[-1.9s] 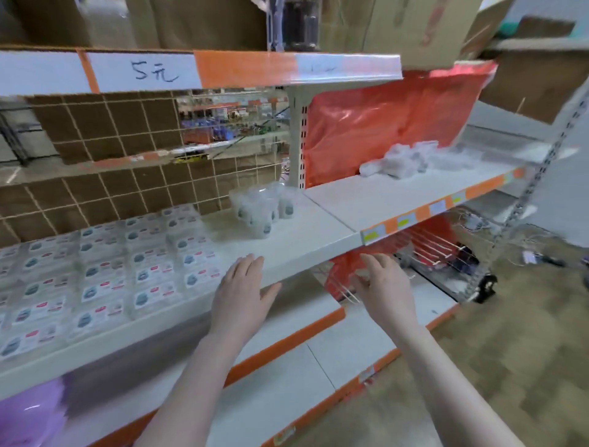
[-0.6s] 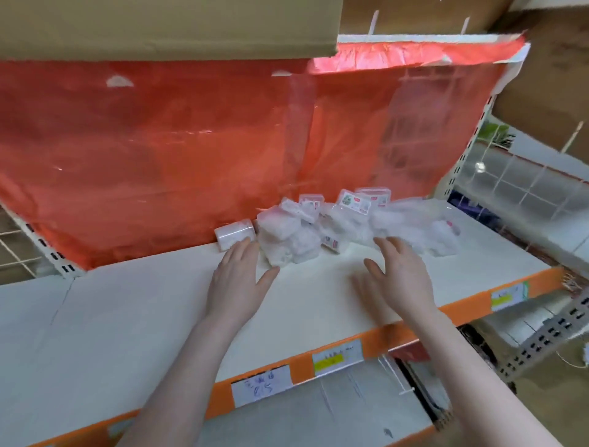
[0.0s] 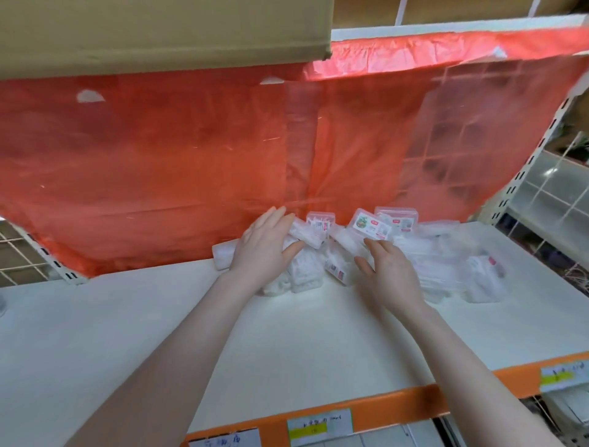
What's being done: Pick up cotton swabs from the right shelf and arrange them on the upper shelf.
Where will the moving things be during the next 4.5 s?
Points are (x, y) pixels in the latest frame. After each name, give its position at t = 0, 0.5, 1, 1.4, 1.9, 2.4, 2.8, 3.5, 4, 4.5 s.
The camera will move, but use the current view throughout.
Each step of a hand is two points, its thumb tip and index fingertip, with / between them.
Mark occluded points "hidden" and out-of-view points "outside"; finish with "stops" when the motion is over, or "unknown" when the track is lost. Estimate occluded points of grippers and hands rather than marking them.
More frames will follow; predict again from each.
clear rectangular cotton swab box: (305, 232) (307, 236) (301, 240) (302, 242) (301, 244) (264, 261) (168, 322) outside outside outside
clear rectangular cotton swab box: (348, 241) (342, 241) (338, 242) (335, 244) (333, 252) (334, 257) (247, 305) outside outside outside
left hand: (302, 237)/(293, 207) (306, 234)/(308, 219) (303, 245)/(303, 223) (304, 247)/(302, 218) (301, 252)/(297, 230) (269, 272)/(266, 238) (174, 340)/(171, 296) outside outside outside
right hand: (358, 257)/(367, 241) (349, 253)/(352, 240) (340, 250)/(344, 242) (338, 255)/(345, 248) (329, 259)/(335, 248) (331, 272)/(343, 236) (245, 319)/(250, 272) outside outside outside

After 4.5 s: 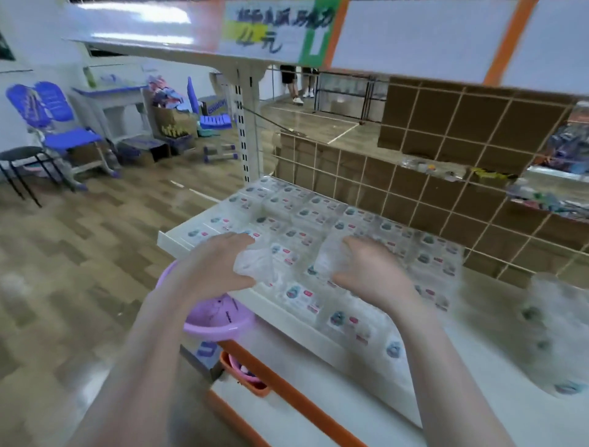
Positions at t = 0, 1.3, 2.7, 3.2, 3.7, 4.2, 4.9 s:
clear rectangular cotton swab box: (255, 262) (204, 220) (217, 225) (230, 231) (272, 258) (278, 263) (285, 246)
clear rectangular cotton swab box: (331, 255) (245, 204) (263, 213) stops
left hand: (252, 276)/(254, 233) (197, 228)/(212, 201) (209, 233)/(225, 208) (222, 240)/(240, 212) (263, 265)/(286, 237) (270, 273)/(287, 251) (284, 250)/(305, 229)
right hand: (337, 272)/(343, 245) (241, 218)/(257, 191) (270, 224)/(277, 207) (294, 240)/(306, 227) (331, 272)/(348, 262) (333, 278)/(348, 272) (333, 279)/(346, 275)

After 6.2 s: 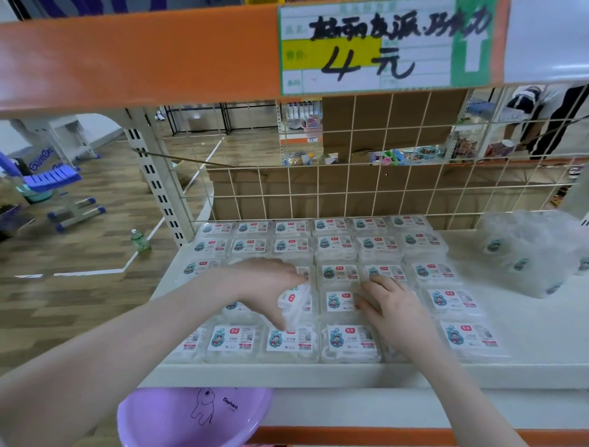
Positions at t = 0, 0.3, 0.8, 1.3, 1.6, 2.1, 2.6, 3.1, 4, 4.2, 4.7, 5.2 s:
clear rectangular cotton swab box: (294, 304) (300, 310) (297, 321) (298, 299) (300, 275) (302, 270) (296, 266) (282, 273) hidden hidden hidden hidden
left hand: (289, 325)/(307, 275) (313, 328)/(282, 302) (289, 337)/(320, 285) (301, 313)/(306, 280) (311, 290)/(303, 265) (306, 279)/(298, 253) (304, 277)/(293, 254) (345, 302)/(338, 267) outside outside outside outside
right hand: (358, 298)/(361, 286) (359, 302)/(362, 292) (358, 300)/(361, 287) (356, 298)/(358, 284) (359, 305)/(363, 293) (355, 295)/(355, 281) (375, 299)/(385, 297) (463, 370)/(485, 366) outside outside outside outside

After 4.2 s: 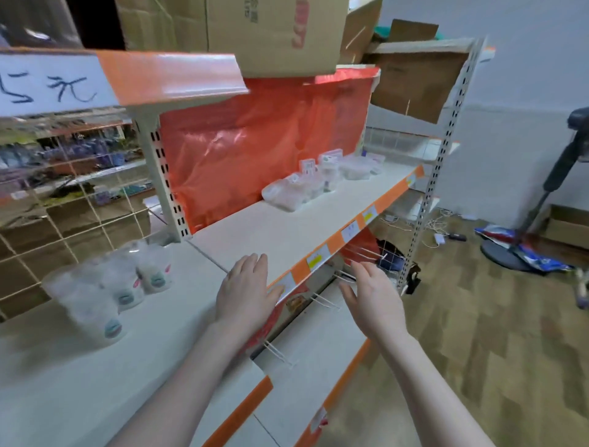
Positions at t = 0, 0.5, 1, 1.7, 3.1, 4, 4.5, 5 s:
clear rectangular cotton swab box: hidden (289, 200) (289, 200) (292, 206) (295, 212) (288, 231) (239, 339) outside
clear rectangular cotton swab box: hidden (311, 188) (311, 188) (304, 190) (309, 192) (311, 214) (263, 286) (144, 370)
left hand: (284, 277)/(265, 249) (301, 203)/(289, 190) (300, 190)/(281, 180) (303, 205)/(286, 192) (305, 207)/(289, 202) (305, 225)/(281, 209) (268, 332)/(229, 321) outside
right hand: (342, 280)/(351, 264) (343, 205)/(350, 200) (326, 178)/(326, 174) (315, 181)/(312, 179) (320, 191)/(312, 173) (328, 209)/(311, 194) (290, 284)/(262, 263) (176, 364)/(123, 349)

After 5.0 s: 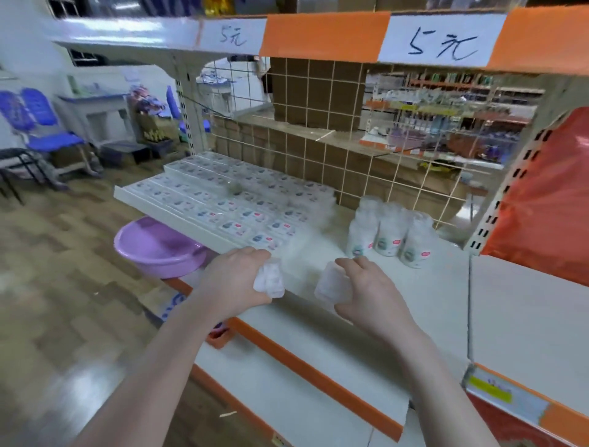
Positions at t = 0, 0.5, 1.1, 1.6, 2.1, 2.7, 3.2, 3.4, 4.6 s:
clear rectangular cotton swab box: (270, 278) (218, 212) (191, 190) (186, 196) (191, 193) (198, 194) (197, 196) (195, 196) (222, 203)
clear rectangular cotton swab box: (332, 284) (271, 214) (234, 197) (232, 200) (232, 178) (254, 209) (248, 197) (244, 193) (242, 190)
left hand: (274, 291)/(271, 256) (217, 218)/(219, 195) (188, 197)/(199, 175) (178, 201)/(194, 186) (183, 200)/(197, 184) (194, 199)/(209, 179) (192, 202)/(205, 184) (189, 203)/(203, 186) (215, 210)/(234, 188)
right hand: (341, 300)/(334, 258) (273, 222)/(272, 197) (226, 201)/(236, 184) (219, 206)/(239, 187) (220, 182)/(233, 162) (248, 216)/(271, 194) (244, 200)/(257, 185) (240, 196)/(250, 182) (283, 221)/(299, 216)

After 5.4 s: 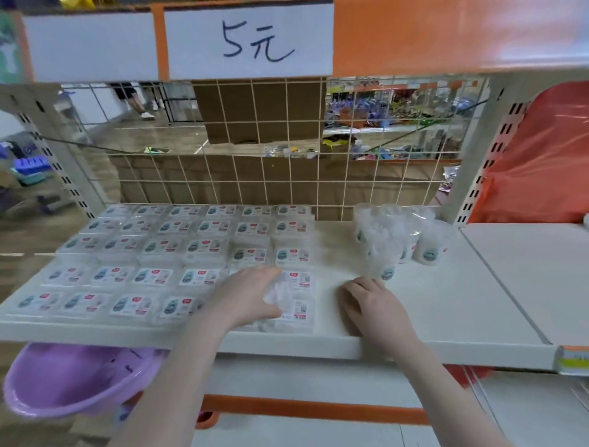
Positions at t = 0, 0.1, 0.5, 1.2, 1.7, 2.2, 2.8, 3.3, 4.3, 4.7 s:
clear rectangular cotton swab box: (279, 294) (280, 292) (272, 285) (271, 273) (264, 280) (270, 285) (262, 287) (258, 294) (250, 265) (251, 253)
left hand: (281, 307)/(283, 264) (282, 305)/(285, 263) (280, 297)/(281, 277) (277, 276)/(278, 247) (242, 286)/(281, 247) (246, 298)/(293, 265) (272, 311)/(273, 265) (239, 301)/(290, 269) (262, 275)/(257, 245) (258, 263)/(253, 237)
right hand: (343, 296)/(343, 285) (344, 295)/(343, 284) (345, 297)/(345, 286) (348, 298)/(347, 288) (347, 296)/(347, 287) (349, 300)/(348, 289) (352, 305)/(348, 293) (351, 302)/(349, 290) (355, 307)/(349, 295) (356, 310)/(350, 296)

